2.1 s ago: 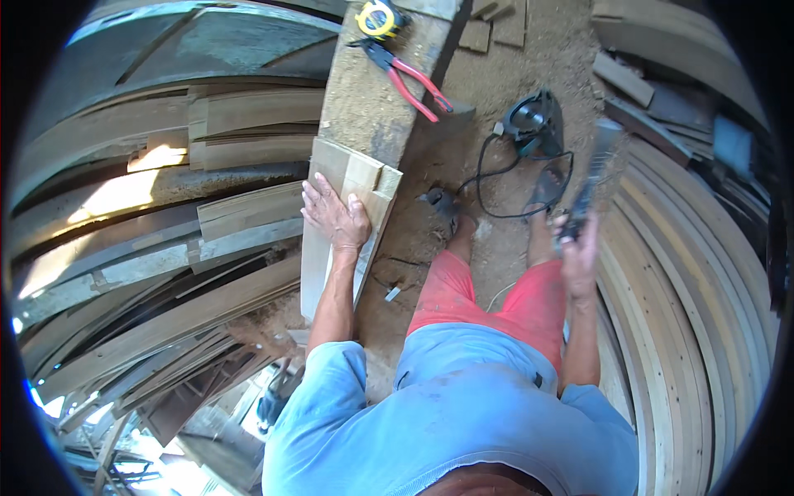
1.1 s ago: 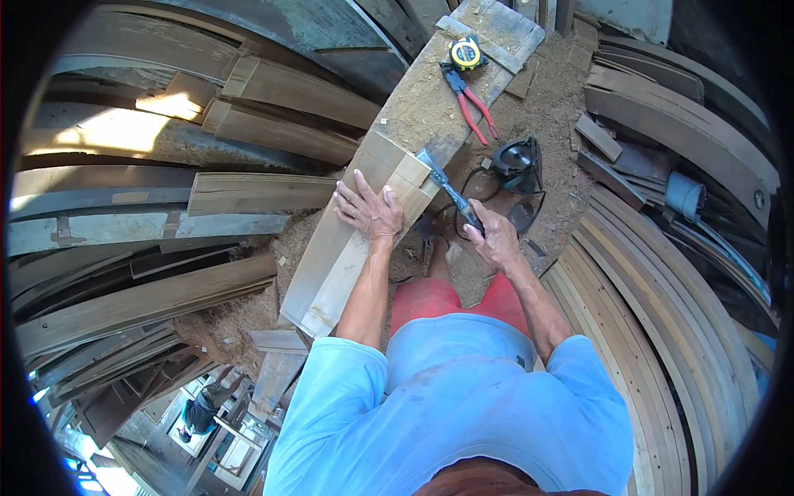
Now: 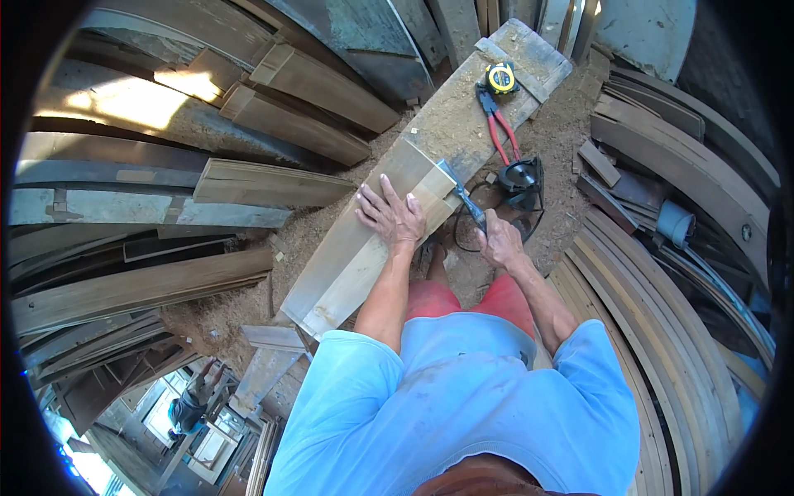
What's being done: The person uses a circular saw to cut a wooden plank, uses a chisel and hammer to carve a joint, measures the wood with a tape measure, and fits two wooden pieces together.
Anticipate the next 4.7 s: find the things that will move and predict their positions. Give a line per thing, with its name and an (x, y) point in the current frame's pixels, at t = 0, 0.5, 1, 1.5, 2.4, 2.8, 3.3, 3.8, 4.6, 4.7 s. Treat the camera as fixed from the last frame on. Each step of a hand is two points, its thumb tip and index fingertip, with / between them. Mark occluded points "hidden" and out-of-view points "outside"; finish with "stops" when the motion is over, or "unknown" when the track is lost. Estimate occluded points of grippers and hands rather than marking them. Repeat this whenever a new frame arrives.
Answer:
chisel: (466, 200) (468, 199) (511, 202) (485, 227) (471, 217) (489, 201) (487, 169) (482, 146) (426, 252) (437, 283)
small wood offcut block: hidden hidden hidden hidden (422, 167) (441, 140) (430, 121) (403, 120) hidden hidden
right hand: (479, 232)/(488, 220) (484, 235)/(494, 223) (505, 237)/(512, 221) (496, 244)/(492, 251) (478, 236)/(479, 256) (491, 226)/(497, 244) (485, 203)/(502, 206) (476, 187)/(493, 190) (456, 274)/(454, 253) (441, 296)/(433, 276)

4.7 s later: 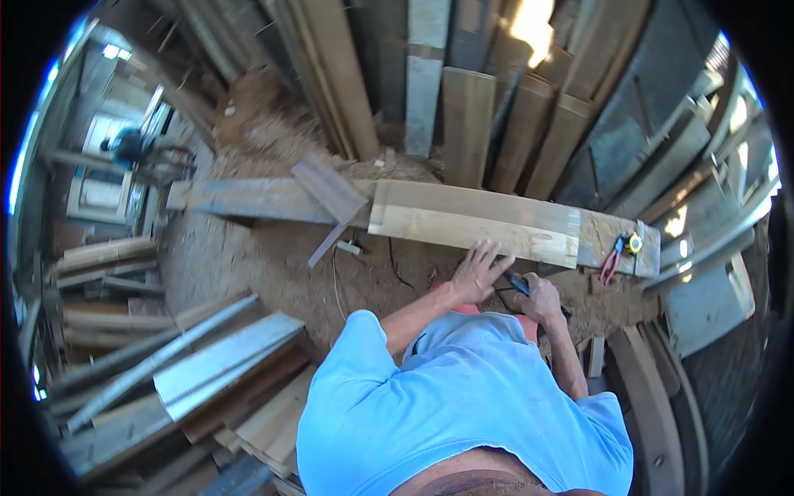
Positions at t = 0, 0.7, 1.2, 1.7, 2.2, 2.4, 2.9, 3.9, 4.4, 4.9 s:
chisel: (526, 288) (348, 227) (354, 233) (336, 240) (322, 226) (310, 214) (360, 162) (343, 201) (349, 180) (392, 163)
hammer with wooden handle: hidden hidden hidden (333, 173) (333, 173) (333, 173) (333, 173) (352, 186) (348, 166) (387, 141)
wooden try square: (331, 191) (334, 188) (336, 190) (308, 214) (291, 212) (285, 203) stops
left hand: (493, 285)/(510, 254) (352, 236)/(342, 224) (362, 236)/(351, 236) (344, 243)/(334, 247) (326, 228)/(320, 232) (314, 216)/(309, 218) (354, 168)/(353, 166) (341, 202)/(339, 200) (344, 178)/(344, 181) (379, 171)/(383, 168)
right hand: (521, 297)/(526, 282) (498, 250)/(515, 236) (493, 255)/(516, 238) (493, 254)/(514, 236) (492, 245)/(507, 245) (493, 239)/(506, 239) (455, 232)/(472, 230) (464, 249)/(498, 232) (463, 245)/(487, 235) (457, 199)/(466, 208)

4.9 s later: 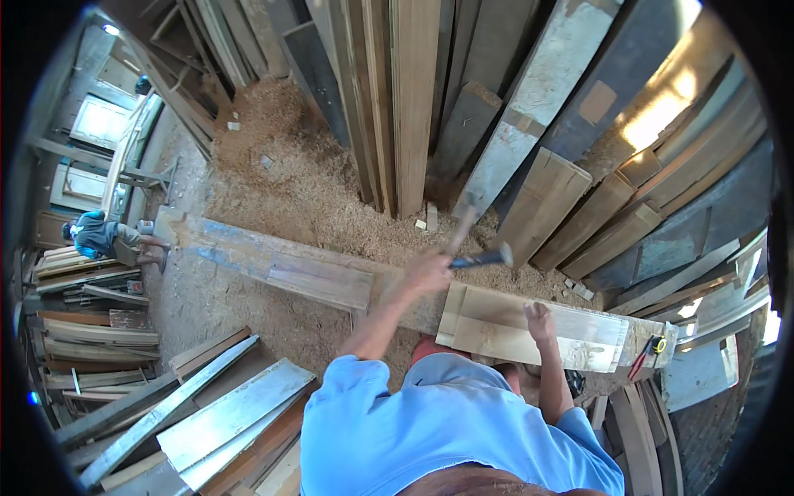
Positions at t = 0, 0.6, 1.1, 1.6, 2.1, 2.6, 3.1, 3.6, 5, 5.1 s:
chisel: (462, 262) (537, 406) (503, 357) (523, 352) (517, 346) (513, 339) (522, 344) (506, 347) (635, 330) (633, 332)
hammer with wooden handle: (459, 233) (570, 396) (574, 425) (610, 366) (613, 331) (608, 340) (611, 338) (604, 358) (682, 402) (686, 403)
left hand: (446, 271)/(449, 264) (516, 405)/(532, 402) (483, 357)/(496, 350) (494, 353)/(498, 345) (502, 350)/(502, 340) (502, 345)/(500, 338) (508, 348)/(504, 342) (505, 353)/(506, 345) (638, 338)/(638, 335) (636, 339)/(637, 337)
right hand: (524, 307)/(526, 311) (590, 374)/(586, 376) (584, 408)/(579, 413) (600, 348)/(600, 346) (601, 331)/(604, 329) (600, 334)/(606, 329) (606, 336)/(614, 329) (604, 353)/(605, 350) (662, 421)/(671, 406) (666, 422)/(676, 407)

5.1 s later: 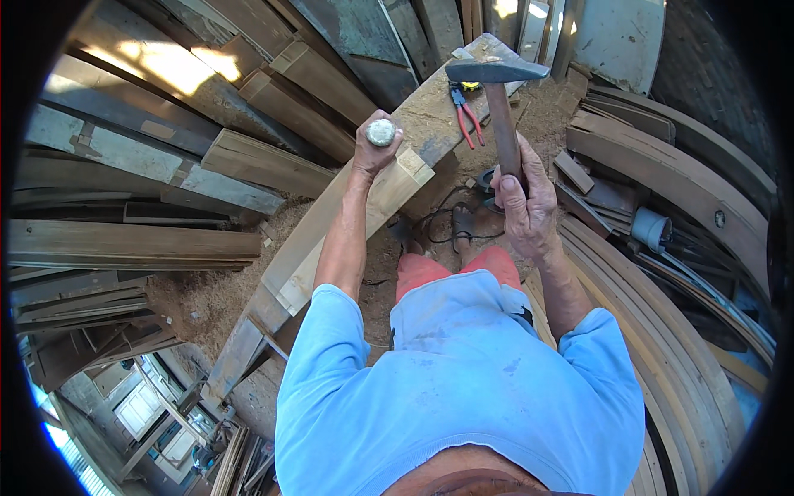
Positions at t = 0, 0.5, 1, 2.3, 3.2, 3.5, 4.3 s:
chisel: (380, 134) (381, 143) (383, 148) (387, 144) (385, 144) (356, 163) (328, 162)
hammer with wooden handle: (501, 118) (463, 130) (421, 142) (503, 97) (454, 140) (446, 126) (443, 135)
left hand: (400, 131)/(393, 130) (401, 140)/(394, 138) (404, 138)/(396, 132) (404, 137)/(397, 139) (400, 130)/(391, 135) (372, 155)/(364, 146) (366, 150)/(367, 139)
right hand: (505, 177)/(512, 134) (472, 184)/(481, 129) (454, 180)/(447, 139) (493, 157)/(505, 113) (469, 175)/(473, 144) (468, 158)/(464, 131) (461, 167)/(466, 146)

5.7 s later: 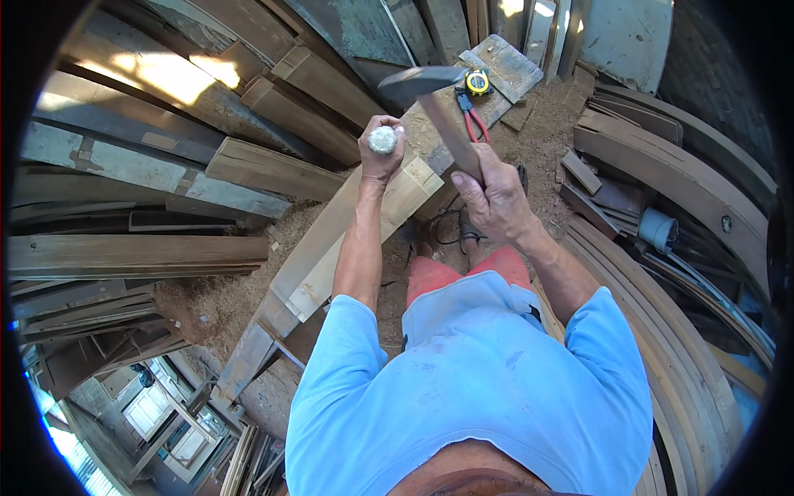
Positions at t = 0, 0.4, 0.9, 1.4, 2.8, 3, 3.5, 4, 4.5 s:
chisel: (382, 140) (391, 151) (422, 181) (468, 183) (445, 116) stops
hammer with wooden handle: (444, 122) (434, 143) (448, 143) (442, 140) (442, 160) stops
yellow tape measure: (476, 82) (476, 82) (476, 82) (476, 82) (492, 119) (446, 186) (372, 260) (384, 203) (435, 150)
left hand: (398, 129)/(395, 124) (408, 135)/(403, 132) (440, 166)/(438, 155) (457, 202)/(461, 172) (410, 203)/(378, 178) (406, 206)/(391, 188) (369, 263)/(371, 260) (307, 292)/(305, 293) (300, 299)/(301, 301)
right hand: (455, 177)/(463, 154) (461, 177)/(471, 165) (468, 170)/(471, 150) (452, 163)/(447, 140) (496, 104)/(488, 103) (442, 181)/(447, 162) (371, 272)/(356, 247) (388, 215)/(368, 204) (435, 160)/(416, 147)

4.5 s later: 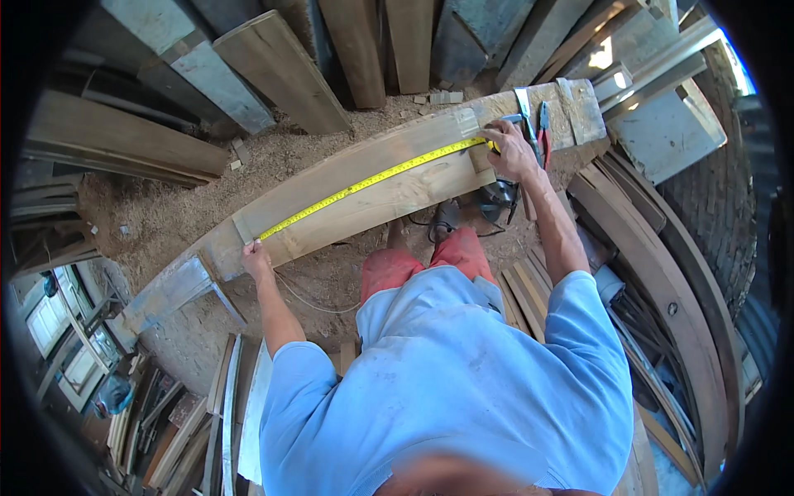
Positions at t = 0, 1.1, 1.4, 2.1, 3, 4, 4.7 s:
yellow tape measure: (494, 144) (502, 143) (502, 143) (503, 143) (486, 193) (496, 197) (475, 207)
left hand: (256, 237)/(257, 239) (250, 240)/(251, 243) (251, 240)/(252, 243) (251, 238)/(252, 241) (323, 239)/(285, 217) (322, 214)/(335, 175) (321, 206)/(330, 174)
right hand: (493, 154)/(481, 132) (504, 154)/(496, 131) (504, 153)/(496, 130) (504, 154)/(496, 130) (482, 202)/(474, 184) (497, 192)/(504, 170) (472, 189)/(482, 173)

